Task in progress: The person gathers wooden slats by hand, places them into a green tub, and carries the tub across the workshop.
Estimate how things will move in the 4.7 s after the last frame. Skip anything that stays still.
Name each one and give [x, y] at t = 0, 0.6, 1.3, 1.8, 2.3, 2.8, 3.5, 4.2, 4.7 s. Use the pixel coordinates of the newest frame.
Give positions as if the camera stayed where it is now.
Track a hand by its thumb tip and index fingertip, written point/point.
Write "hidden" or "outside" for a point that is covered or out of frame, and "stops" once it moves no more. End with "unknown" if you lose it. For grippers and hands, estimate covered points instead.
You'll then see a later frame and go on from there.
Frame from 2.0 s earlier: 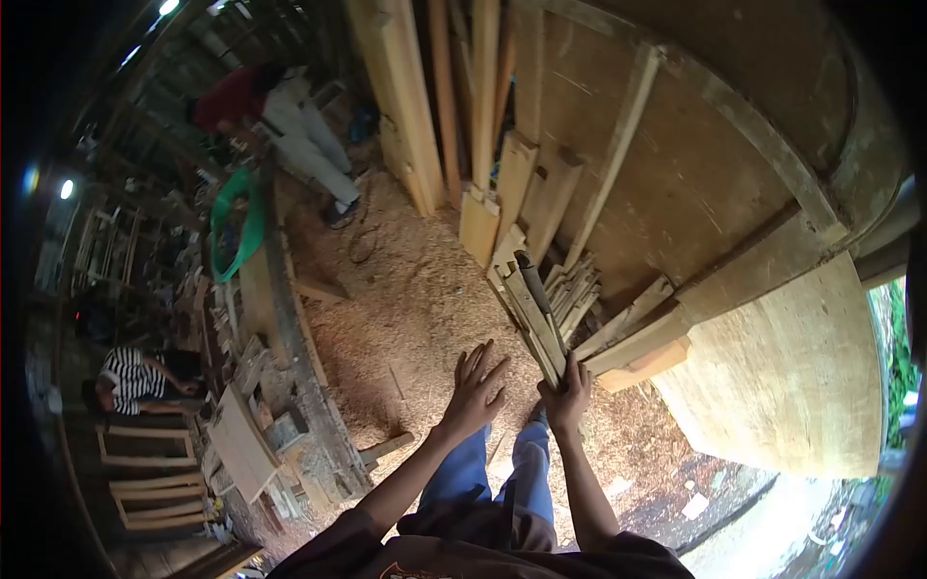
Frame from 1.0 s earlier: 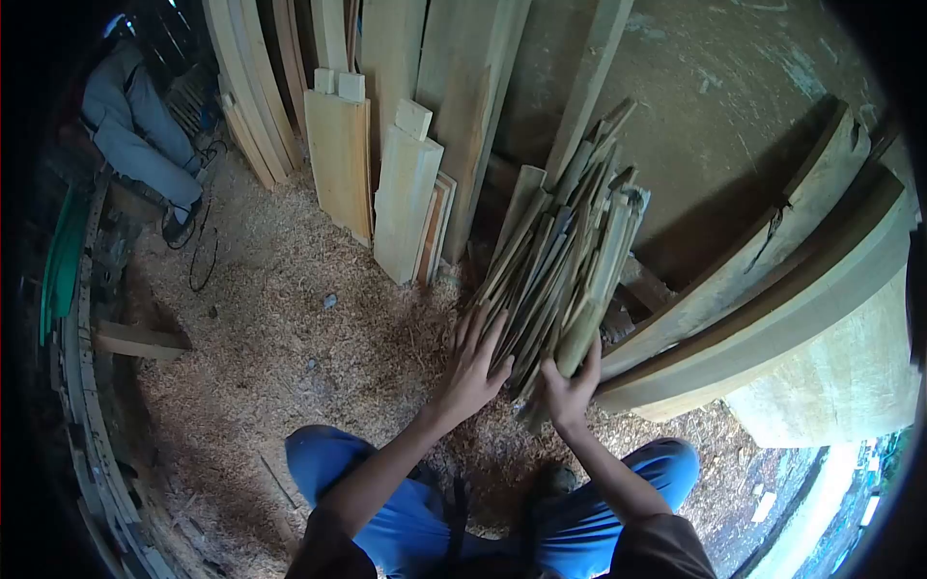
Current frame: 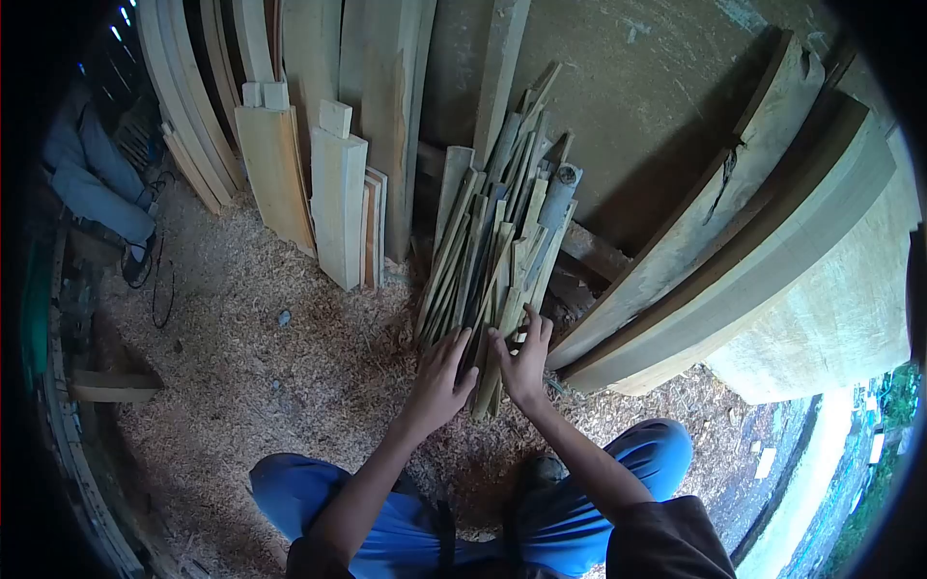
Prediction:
bundle of short wooden slats: [514, 297] [507, 298] [504, 301] [496, 302] [497, 307] [489, 301] [507, 297] [497, 300] [497, 300]
thin bamboo stick: hidden hidden hidden hidden hidden hidden [497, 368] [476, 390] [506, 391]
left hand: [474, 371]/[463, 329] [477, 366]/[465, 323] [472, 363]/[460, 316] [468, 358]/[451, 310] [465, 355]/[450, 312] [458, 355]/[450, 314] [490, 373]/[469, 315] [443, 355]/[437, 317] [479, 371]/[466, 319]
right hand: [495, 332]/[528, 305] [494, 329]/[518, 301] [489, 338]/[509, 309] [483, 328]/[491, 308] [484, 337]/[504, 295] [464, 332]/[473, 312] [525, 286]/[533, 276] [466, 314]/[481, 295] [524, 366]/[575, 345]

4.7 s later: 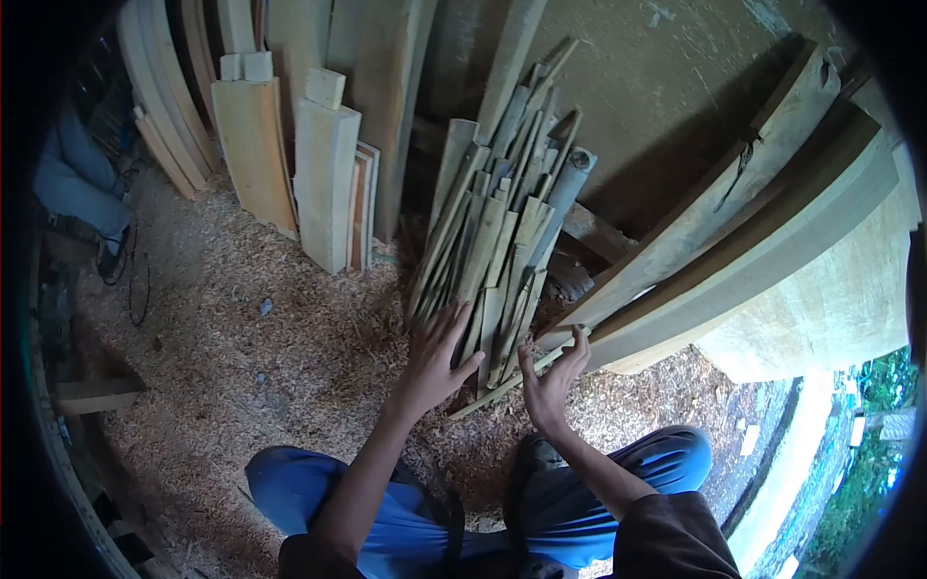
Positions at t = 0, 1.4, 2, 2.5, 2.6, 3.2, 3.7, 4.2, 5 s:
thin bamboo stick: [516, 378] [524, 371] [566, 320] [575, 276] [575, 276] [575, 276] hidden hidden hidden
left hand: [482, 356]/[468, 302] [484, 373]/[480, 331] [480, 364]/[476, 324] [485, 355]/[483, 317] [481, 353]/[479, 316] [364, 441]/[319, 388] unknown
right hand: [527, 349]/[579, 327] [516, 348]/[522, 326] [552, 299]/[556, 280] [504, 327]/[518, 300] [496, 323]/[515, 299] [467, 417]/[481, 367] unknown

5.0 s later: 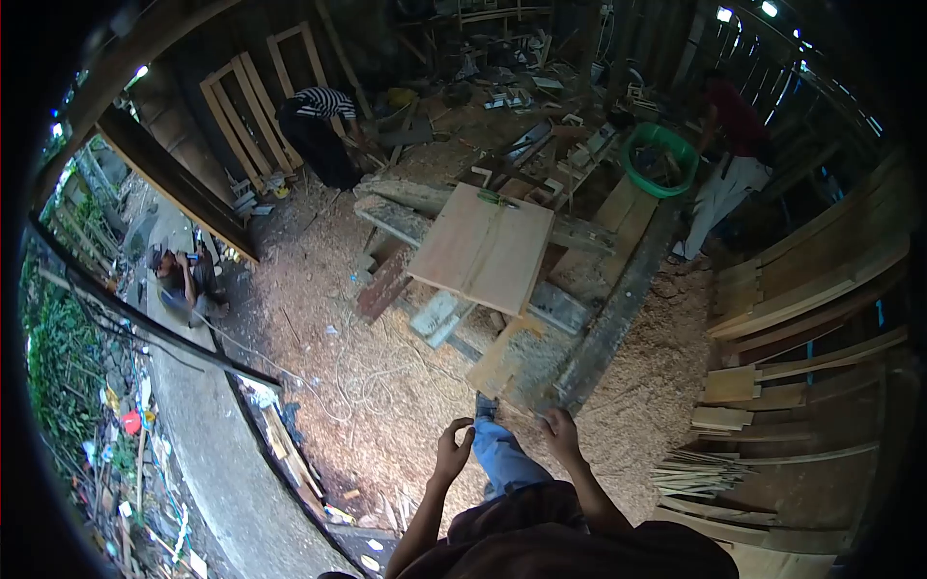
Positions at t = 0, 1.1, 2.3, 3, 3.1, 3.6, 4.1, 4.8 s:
green-handled pliers: [495, 198] [495, 198] [497, 283] [570, 474] [575, 490] [685, 500] [782, 490] hidden
left hand: [474, 430]/[473, 422] [453, 223]/[457, 216] [489, 277]/[499, 267] [557, 476]/[593, 481] [560, 492]/[592, 500] [680, 492]/[693, 491] [778, 483]/[789, 482] [836, 496]/[839, 493]
right hand: [539, 420]/[544, 409] [474, 233]/[484, 225] [487, 283]/[512, 271] [553, 486]/[596, 482] [559, 500]/[602, 501] [689, 505]/[699, 501] [782, 499]/[789, 498] unknown

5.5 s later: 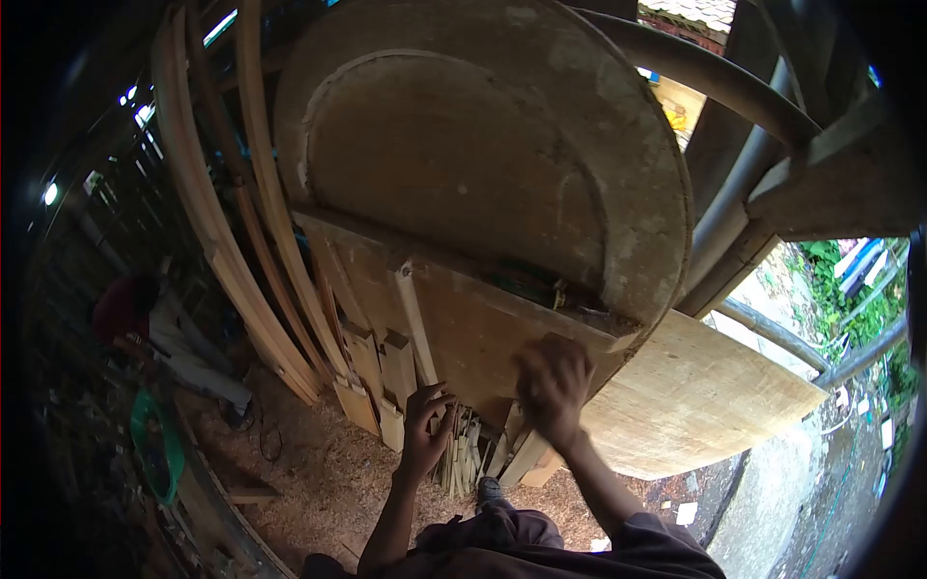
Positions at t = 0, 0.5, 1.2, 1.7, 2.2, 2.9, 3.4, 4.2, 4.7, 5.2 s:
left hand: [454, 411]/[453, 397] [362, 491]/[356, 489] outside outside unknown
right hand: [520, 377]/[515, 353] [389, 485]/[373, 474] outside outside unknown

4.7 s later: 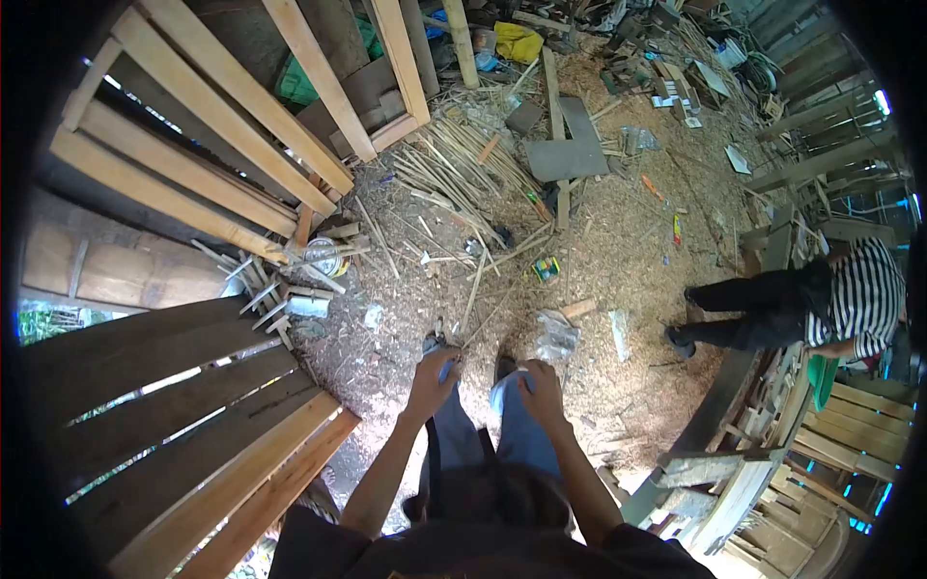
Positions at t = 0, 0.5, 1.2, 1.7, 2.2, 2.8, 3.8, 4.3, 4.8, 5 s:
flat wooden slat: [474, 291] [474, 291] [483, 272] [477, 281] [480, 279] [475, 274] [480, 220] [471, 219] [480, 226] [482, 227]
left hand: [454, 368]/[456, 352] [443, 305]/[442, 294] [446, 288]/[444, 275] [438, 284]/[435, 273] [445, 287]/[442, 275] [453, 282]/[454, 269] [470, 233]/[470, 217] [456, 212]/[460, 199] [450, 214]/[455, 194] [450, 219]/[455, 197]
right hand: [520, 379]/[522, 362] [471, 291]/[473, 274] [480, 274]/[475, 266] [469, 286]/[462, 276] [473, 283]/[466, 279] [471, 275]/[465, 263] [492, 223]/[492, 217] [468, 225]/[473, 210] [480, 224]/[475, 206] [483, 225]/[473, 206]

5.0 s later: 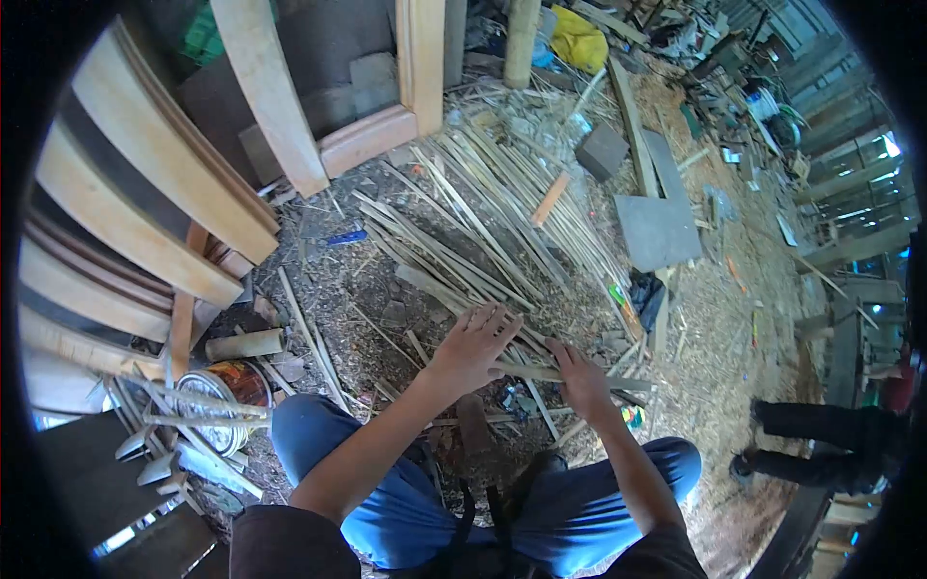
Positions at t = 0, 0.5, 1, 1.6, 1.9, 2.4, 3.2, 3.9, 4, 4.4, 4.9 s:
flat wooden slat: [556, 376] [558, 371] [559, 376] [524, 335] [501, 329] [502, 338] [532, 366] hidden hidden hidden hidden
bunch of long wooden slats: [463, 289] [480, 307] [480, 308] [466, 295] [463, 296] [461, 293] [486, 343] [558, 236] [551, 226] [499, 221] [516, 261]
left hand: [500, 374]/[521, 319] [493, 392]/[512, 335] [496, 371]/[520, 332] [464, 351]/[471, 311] [469, 351]/[476, 318] [472, 354]/[481, 320] [496, 358]/[524, 335] [548, 337]/[579, 308] [556, 338]/[574, 292] [558, 332]/[530, 269] [543, 330]/[526, 277]
right hand: [565, 379]/[551, 339] [558, 382]/[569, 333] [559, 389]/[574, 328] [524, 347]/[533, 322] [506, 334]/[508, 310] [510, 342]/[516, 315] [542, 376]/[543, 343] [558, 335]/[581, 312] [555, 330]/[580, 306] [533, 338]/[562, 299] [519, 343]/[544, 309]

